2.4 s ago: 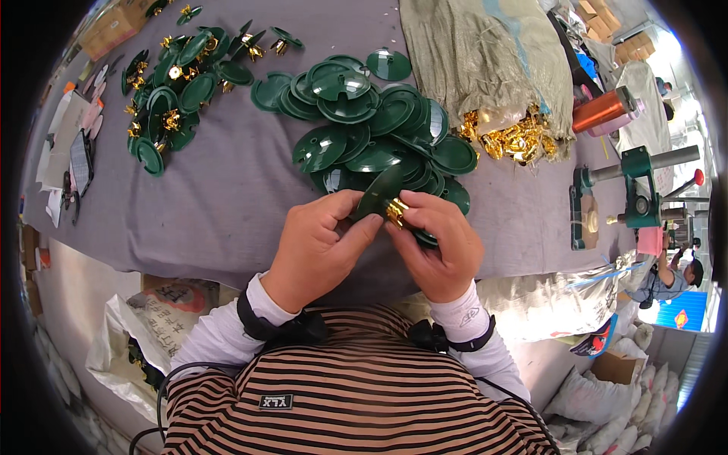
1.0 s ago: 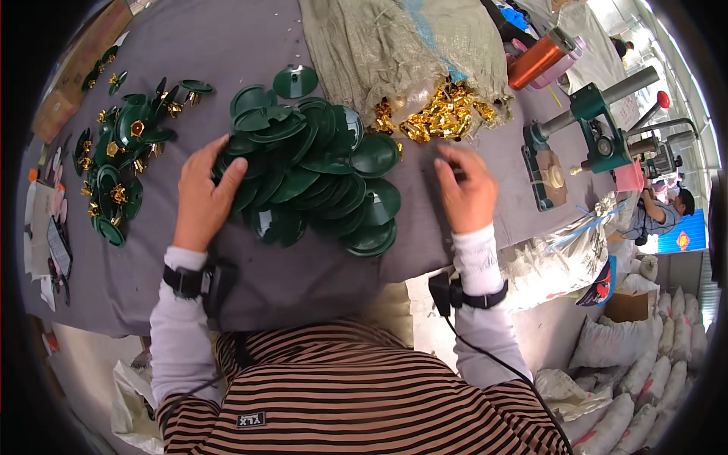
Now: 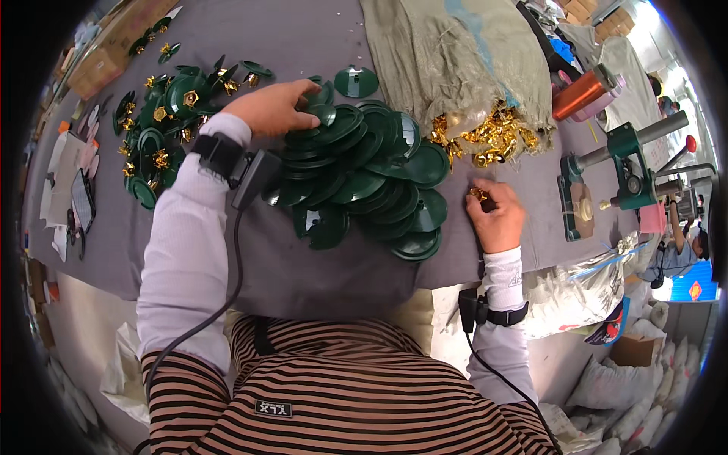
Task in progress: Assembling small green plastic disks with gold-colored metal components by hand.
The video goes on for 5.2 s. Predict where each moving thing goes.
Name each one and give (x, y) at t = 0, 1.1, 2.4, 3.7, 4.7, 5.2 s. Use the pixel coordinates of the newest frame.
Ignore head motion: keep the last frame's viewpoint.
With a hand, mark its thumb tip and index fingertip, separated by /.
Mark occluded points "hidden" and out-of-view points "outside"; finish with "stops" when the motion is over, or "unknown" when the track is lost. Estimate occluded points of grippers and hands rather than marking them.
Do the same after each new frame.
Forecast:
green plastic disk: (315, 118) (370, 176) hidden hidden hidden hidden
gold metal socket: (479, 196) (389, 205) hidden hidden hidden hidden
green plastic disk: (320, 91) (320, 91) (317, 92) (338, 165) hidden hidden
gold metal socket: hidden hidden (475, 163) (359, 175) hidden hidden
green plastic disk: (356, 82) (356, 82) (356, 82) (356, 82) (349, 85) (368, 164)
gold metal socket: hidden hidden hidden hidden (461, 157) (395, 210)
left hand: (312, 118)/(316, 94) (365, 201)/(361, 180) (327, 101)/(311, 91) (333, 176)/(333, 152) (347, 101)/(333, 72) (365, 186)/(366, 164)
right hand: (473, 197)/(482, 185) (389, 217)/(397, 198) (467, 174)/(475, 171) (377, 201)/(387, 168) (464, 162)/(465, 146) (405, 211)/(404, 190)

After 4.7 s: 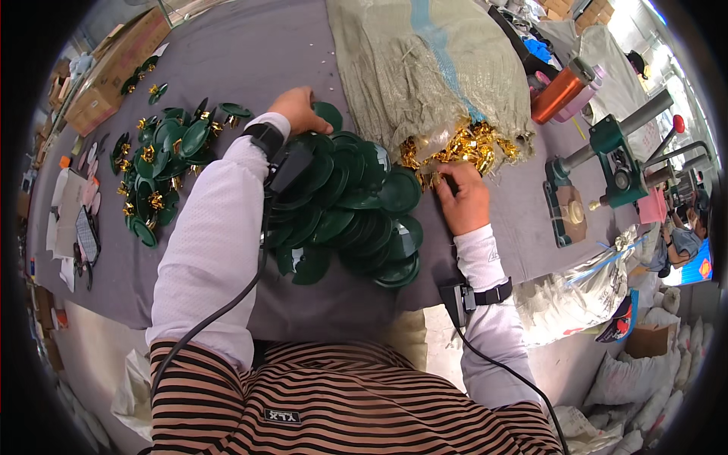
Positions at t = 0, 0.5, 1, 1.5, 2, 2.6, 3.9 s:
green plastic disk: (325, 116) (332, 201) (349, 229) (356, 233) (159, 143) hidden hidden
gold metal socket: (438, 177) (363, 241) (358, 260) (363, 255) (182, 149) hidden hidden
green plastic disk: hidden (253, 172) (253, 172) (253, 172) (253, 172) (257, 150) (162, 127)
gold metal socket: hidden hidden hidden hidden hidden (414, 203) (178, 131)
left hand: (324, 133)/(310, 104) (332, 221)/(333, 199) (337, 255)/(340, 232) (341, 260)/(348, 240) (163, 149)/(151, 129) (249, 161)/(246, 152) (162, 143)/(150, 123)
right hand: (442, 181)/(441, 166) (374, 240)/(369, 222) (368, 259)/(357, 252) (369, 256)/(368, 239) (430, 183)/(420, 171) (418, 209)/(422, 188) (478, 178)/(474, 161)

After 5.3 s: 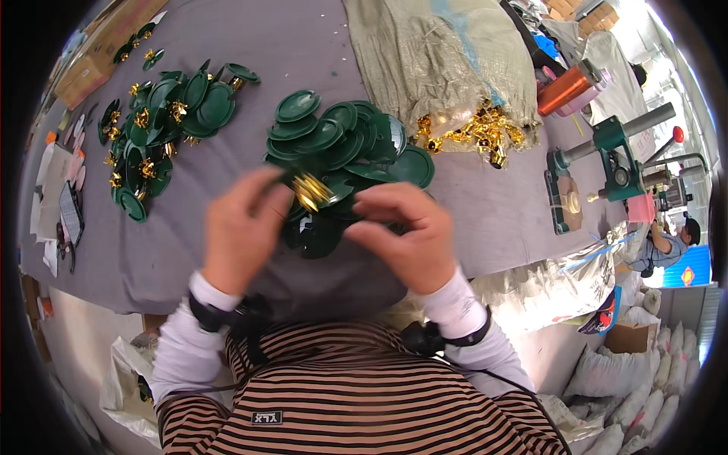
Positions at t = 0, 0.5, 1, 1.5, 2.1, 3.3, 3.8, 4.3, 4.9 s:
green plastic disk: (290, 185) (162, 229) (162, 229) (162, 229) hidden hidden hidden hidden hidden
gold metal socket: (312, 191) (171, 217) (171, 217) (171, 217) hidden hidden hidden hidden hidden
green plastic disk: (297, 106) (297, 103) (324, 113) (363, 175) hidden (151, 191) stops
gold metal socket: hidden (437, 147) (413, 166) (381, 181) hidden hidden hidden hidden hidden
green plastic disk: hidden hidden hidden (283, 127) (283, 127) (308, 156) (333, 172) (344, 188) (365, 202)
gold metal socket: hidden hidden hidden hidden hidden (466, 166) (356, 195) (375, 206) (388, 221)
left hand: (282, 195)/(276, 174) (295, 101)/(290, 93) (308, 118)/(307, 109) (359, 204)/(354, 181) (184, 217)/(186, 186) (305, 170)/(307, 154) (325, 183)/(322, 164) (338, 215)/(339, 190) (351, 231)/(359, 202)
right hand: (353, 228)/(365, 203) (437, 158)/(441, 152) (406, 183)/(421, 154) (375, 201)/(390, 170) (452, 203)/(454, 196) (458, 175)/(464, 158) (359, 207)/(364, 182) (370, 225)/(376, 187) (383, 229)/(389, 197)

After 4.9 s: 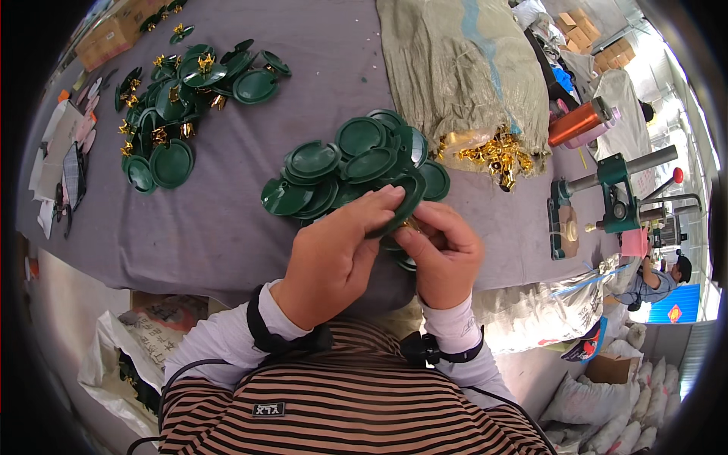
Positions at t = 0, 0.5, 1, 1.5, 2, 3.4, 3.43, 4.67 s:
green plastic disk: (397, 204) (212, 103) (206, 150) stops
gold metal socket: (409, 225) (233, 113) hidden hidden hidden hidden hidden hidden
green plastic disk: (312, 159) (312, 159) (314, 158) (299, 146) (369, 189) hidden hidden hidden
gold metal socket: hidden hidden (494, 210) (472, 213) (384, 211) hidden hidden hidden
green plastic disk: hidden hidden hidden hidden hidden (325, 151) (331, 153) (394, 211)
gold metal socket: hidden hidden hidden hidden hidden (471, 175) (471, 175) (456, 277)
left hand: (374, 230)/(388, 204) (210, 117)/(207, 100) (311, 183)/(307, 155) (287, 145)/(279, 146) (364, 209)/(361, 195) (308, 152)/(306, 153) (314, 154)/(313, 154) (378, 228)/(373, 209)
right hand: (403, 233)/(412, 204) (465, 194)/(470, 188) (490, 214)/(497, 201) (472, 223)/(480, 216) (385, 225)/(396, 200) (477, 182)/(483, 175) (476, 181)/(482, 175) (463, 288)/(470, 278)

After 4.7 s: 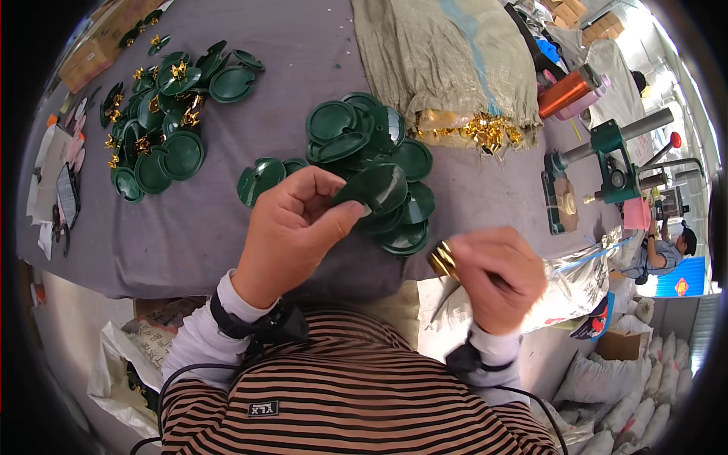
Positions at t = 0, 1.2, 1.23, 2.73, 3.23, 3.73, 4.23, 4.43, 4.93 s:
green plastic disk: (371, 192) (222, 105) (222, 105) (222, 105) (222, 105) (222, 105) hidden hidden hidden
green plastic disk: hidden (260, 182) (260, 182) (330, 171) (380, 181) (311, 182) (206, 129) stops
gold metal socket: hidden hidden hidden (460, 159) (396, 196) (331, 189) hidden hidden hidden
green plastic disk: hidden hidden hidden hidden (288, 175) (289, 176) (290, 177) (296, 176) (338, 177)
gold metal socket: hidden hidden hidden hidden hidden hidden (470, 156) (488, 194) (374, 207)
left hand: (354, 211)/(348, 192) (203, 154)/(204, 134) (221, 171)/(225, 153) (311, 165)/(312, 159) (367, 206)/(368, 181) (297, 195)/(300, 168) (294, 187)/(287, 155) (299, 202)/(292, 165) (324, 185)/(321, 173)
right hand: (452, 270)/(457, 258) (507, 181)/(515, 172) (467, 173)/(465, 164) (463, 169)/(468, 151) (395, 209)/(407, 185) (376, 219)/(379, 202) (467, 164)/(476, 163) (489, 198)/(494, 194) (373, 224)/(385, 200)

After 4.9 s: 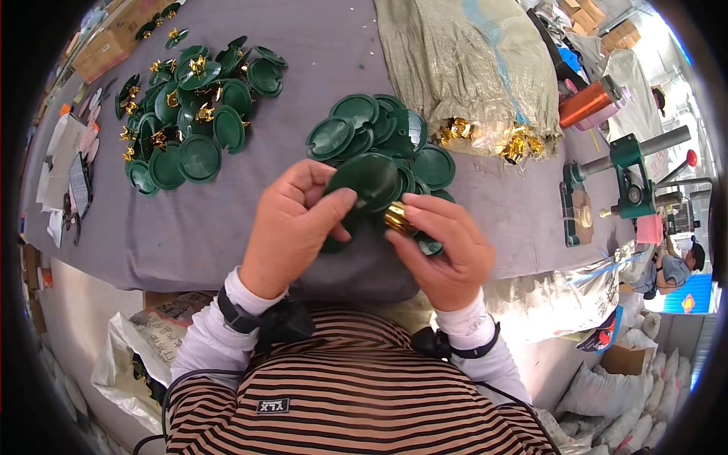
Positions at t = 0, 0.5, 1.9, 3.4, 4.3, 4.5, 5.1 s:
green plastic disk: (363, 184) (365, 208) hidden hidden hidden hidden hidden
gold metal socket: (398, 216) (383, 211) hidden hidden hidden hidden hidden
green plastic disk: (330, 138) (330, 138) (383, 172) hidden hidden hidden hidden
green plastic disk: hidden hidden hidden (370, 137) (203, 67) stops
gold metal socket: hidden hidden hidden (417, 165) (201, 55) stops
green plastic disk: hidden hidden hidden hidden (342, 141) (346, 142) (363, 162)
left hand: (348, 191)/(345, 179) (362, 218)/(358, 200) (369, 204)/(362, 186) (362, 154)/(366, 138) (206, 78)/(187, 45) (332, 151)/(339, 121) (352, 163)/(352, 157)
right hand: (396, 233)/(410, 210) (377, 229)/(392, 201) (393, 205)/(403, 181) (409, 179)/(425, 152) (478, 153)/(479, 146) (467, 139)/(474, 133) (424, 193)/(435, 169)

